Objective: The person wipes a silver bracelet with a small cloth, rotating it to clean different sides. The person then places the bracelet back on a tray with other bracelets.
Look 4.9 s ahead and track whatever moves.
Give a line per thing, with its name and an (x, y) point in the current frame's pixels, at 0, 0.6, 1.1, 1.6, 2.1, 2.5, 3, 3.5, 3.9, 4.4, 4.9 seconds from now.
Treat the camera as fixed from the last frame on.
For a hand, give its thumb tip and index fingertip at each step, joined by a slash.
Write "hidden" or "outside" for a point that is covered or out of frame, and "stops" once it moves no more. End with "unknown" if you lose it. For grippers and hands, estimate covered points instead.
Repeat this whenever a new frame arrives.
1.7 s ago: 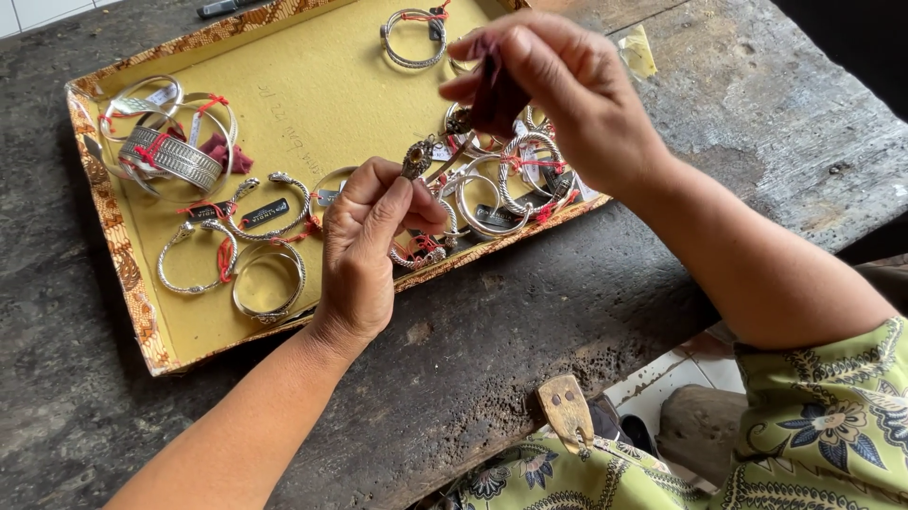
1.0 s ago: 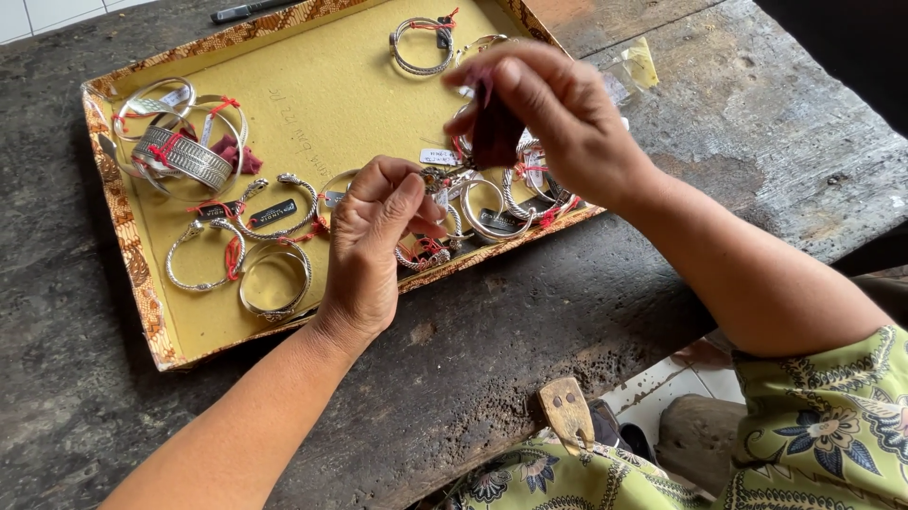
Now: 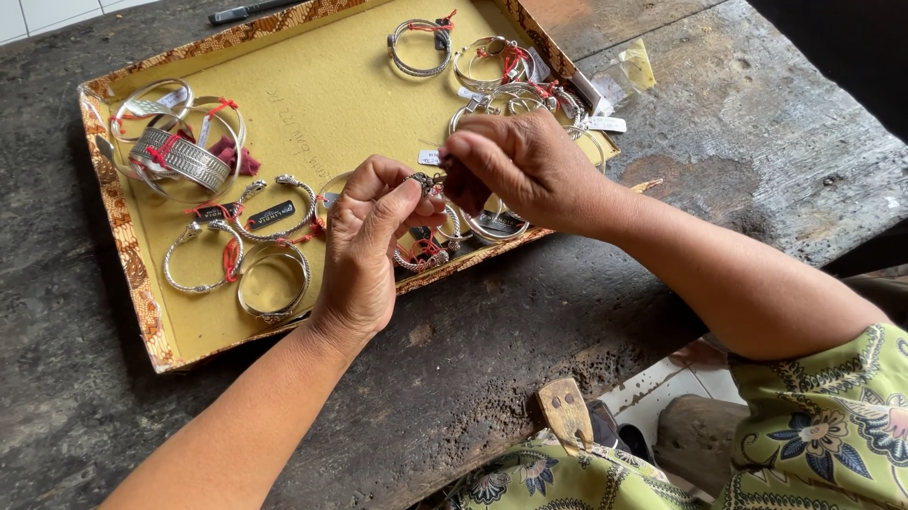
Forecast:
silver bracelet with ornate ends: (436, 184) (439, 189) (441, 189) (443, 192) (443, 196) (435, 194) (425, 183) (417, 193) (415, 184) stops
small maroon cloth: (465, 184) (476, 184) (480, 182) (479, 175) (473, 182) (467, 182) (468, 173) (472, 172) (467, 163) stops
left hand: (412, 182)/(420, 188) (419, 186)/(423, 191) (420, 192)/(427, 202) (429, 199)/(437, 207) (426, 203)/(435, 206) (418, 198)/(427, 199) (390, 186)/(392, 197) (389, 192)/(397, 194) (388, 186)/(395, 192) (386, 184)/(397, 186) (384, 195)/(397, 191)
right hand: (452, 137)/(452, 190) (457, 137)/(467, 188) (462, 136)/(472, 189) (465, 124)/(472, 178) (459, 126)/(470, 181) (454, 128)/(464, 185) (453, 131)/(419, 152) (434, 211)/(435, 198) (435, 194)/(433, 191) (433, 205)/(433, 199) (430, 193)/(427, 187)

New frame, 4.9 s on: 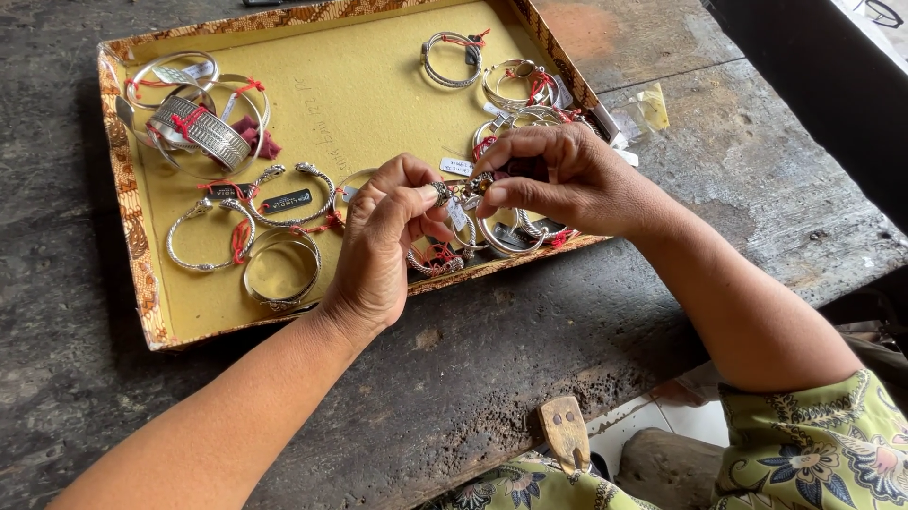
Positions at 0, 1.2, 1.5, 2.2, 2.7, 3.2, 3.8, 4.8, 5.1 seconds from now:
silver bracelet with ornate ends: (461, 188) (462, 162) (463, 153) (478, 173) (473, 175) (470, 178) (465, 175) (462, 178) (471, 183)
small maroon cloth: (522, 171) (500, 136) (522, 134) hidden hidden hidden (499, 146) hidden hidden
left hand: (434, 194)/(444, 192) (433, 175)/(442, 187) (423, 169)/(440, 193) (454, 179)/(475, 172) (462, 188)/(472, 195) (462, 197)/(466, 208) (455, 193)/(461, 203) (455, 180)/(458, 217) (465, 198)/(460, 234)
right hand: (482, 198)/(477, 192) (496, 148)/(456, 113) (498, 143)/(483, 126) (495, 135)/(478, 133) (487, 141)/(470, 144) (482, 143)/(466, 140) (484, 155)/(461, 128) (484, 145)/(475, 144) (487, 154)/(468, 153)

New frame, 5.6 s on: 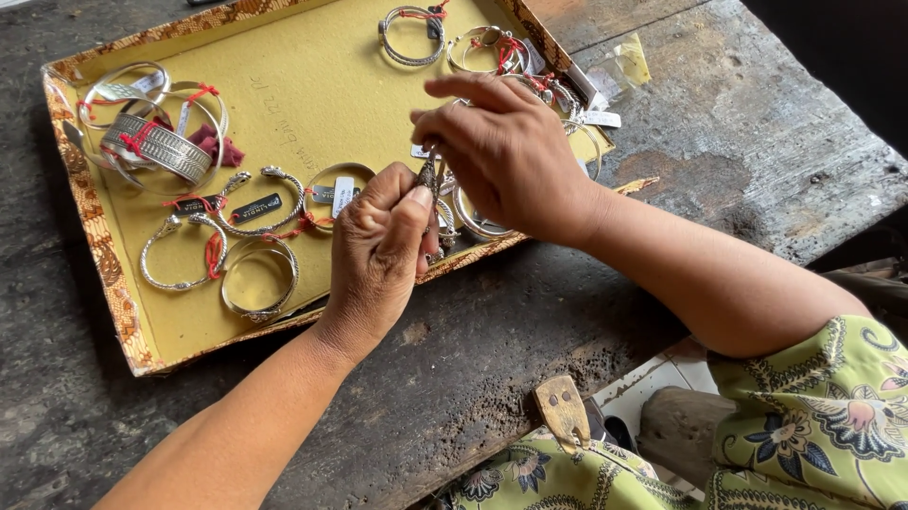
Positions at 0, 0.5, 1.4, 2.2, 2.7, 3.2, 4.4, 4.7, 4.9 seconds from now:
silver bracelet with ornate ends: (430, 171) (432, 191) (428, 165) (421, 175) (428, 174) (436, 154) (433, 152) (427, 165) (436, 151)
left hand: (423, 192)/(424, 229) (417, 185)/(426, 222) (422, 195)/(437, 224) (415, 193)/(424, 227) (426, 213)/(448, 226) (425, 181)/(428, 169) (430, 185)/(436, 206) (422, 180)/(432, 192) (426, 181)/(438, 204)
right hand: (429, 137)/(423, 135) (416, 164)/(398, 143) (429, 157)/(409, 174) (426, 137)/(408, 129) (421, 151)/(402, 167) (448, 108)/(425, 99) (436, 119)/(410, 107) (432, 140)/(404, 132) (433, 114)/(415, 106)

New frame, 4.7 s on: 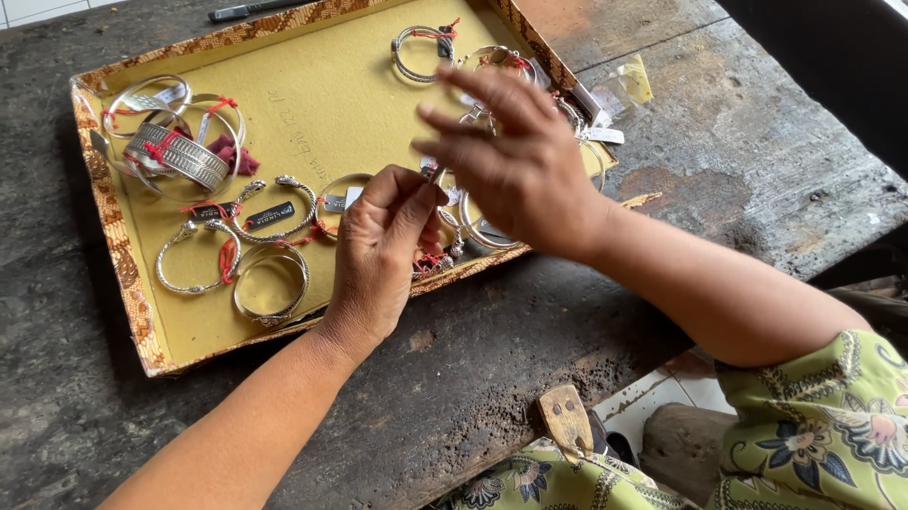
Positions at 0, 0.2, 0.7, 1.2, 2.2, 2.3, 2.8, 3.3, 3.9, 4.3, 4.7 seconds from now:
silver bracelet with ornate ends: (437, 176) (445, 162) (440, 164) (435, 166) (438, 163) (450, 156) (426, 178) (433, 179) (440, 180) (445, 181) (462, 186)
left hand: (432, 191)/(441, 202) (436, 191)/(446, 213) (444, 196)/(447, 222) (435, 187)/(450, 214) (433, 192)/(441, 220) (437, 195)/(452, 220) (429, 193)/(440, 221) (436, 198)/(444, 220) (435, 191)/(451, 215) (446, 195)/(456, 227) (463, 226)/(471, 238)
right hand: (442, 153)/(415, 144) (444, 127)/(426, 119) (432, 158)/(405, 144) (433, 133)/(414, 125) (442, 127)/(422, 119) (469, 129)/(437, 118) (427, 162)/(410, 151) (419, 172)/(408, 161) (428, 173)/(405, 159) (432, 162)/(422, 147) (440, 164)/(420, 167)

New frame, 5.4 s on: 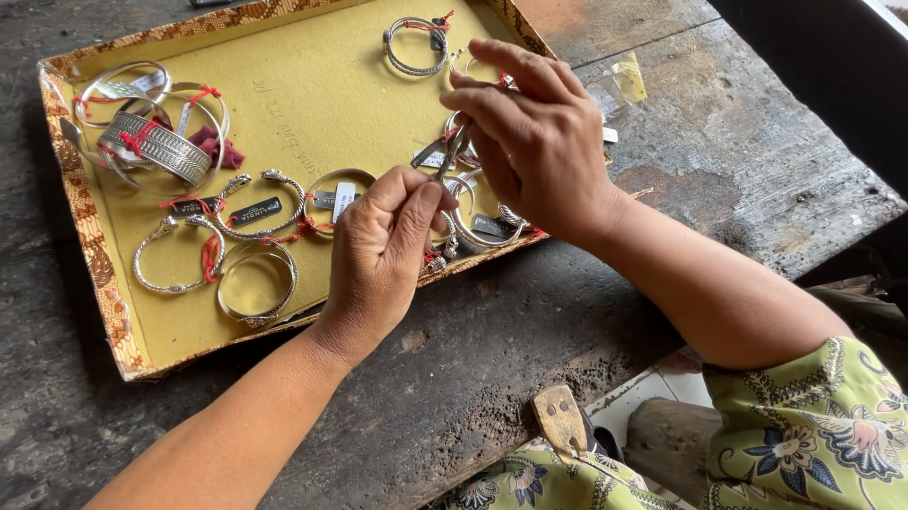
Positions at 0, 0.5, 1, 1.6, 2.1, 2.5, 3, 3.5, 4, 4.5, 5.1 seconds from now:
silver bracelet with ornate ends: (451, 156) (447, 160) (453, 154) (448, 154) (442, 164) (439, 164) (439, 171) (452, 180) (454, 187) (452, 182) (455, 175)
small maroon cloth: hidden (476, 146) (483, 132) (478, 136) (470, 147) (463, 158) (461, 172) (468, 169) (462, 176) (456, 173) hidden
left hand: (435, 185)/(451, 211) (427, 189)/(439, 220) (437, 190)/(447, 217) (438, 183)/(457, 186) (425, 180)/(444, 198) (423, 180)/(439, 200) (432, 182)/(447, 201) (440, 188)/(453, 216) (441, 184)/(452, 210) (424, 182)/(456, 196) (432, 184)/(457, 188)
right hand: (467, 113)/(450, 101) (459, 146)/(431, 143) (469, 123)/(440, 120) (464, 127)/(443, 133) (457, 162)/(452, 174) (467, 152)/(419, 125) (454, 147)/(422, 154) (451, 143)/(419, 154) (444, 143)/(433, 181) (451, 136)/(461, 191) (467, 111)/(466, 185)

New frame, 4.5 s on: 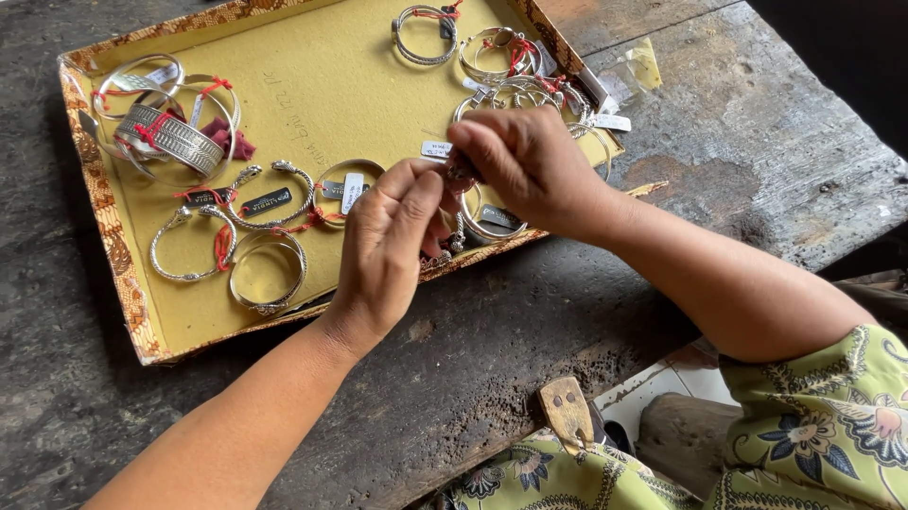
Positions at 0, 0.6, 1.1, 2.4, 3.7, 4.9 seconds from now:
silver bracelet with ornate ends: (458, 176) (461, 168) (467, 165) (468, 140) hidden hidden
left hand: (429, 176)/(462, 190) (437, 178)/(463, 181) (437, 177)/(456, 150) (450, 179)/(460, 182) (453, 185)/(466, 203) (457, 188)/(469, 201)
right hand: (456, 128)/(467, 184) (472, 102)/(473, 178) (477, 107)/(474, 185) (479, 75)/(486, 132) (446, 150)/(460, 187) (451, 138)/(428, 126)

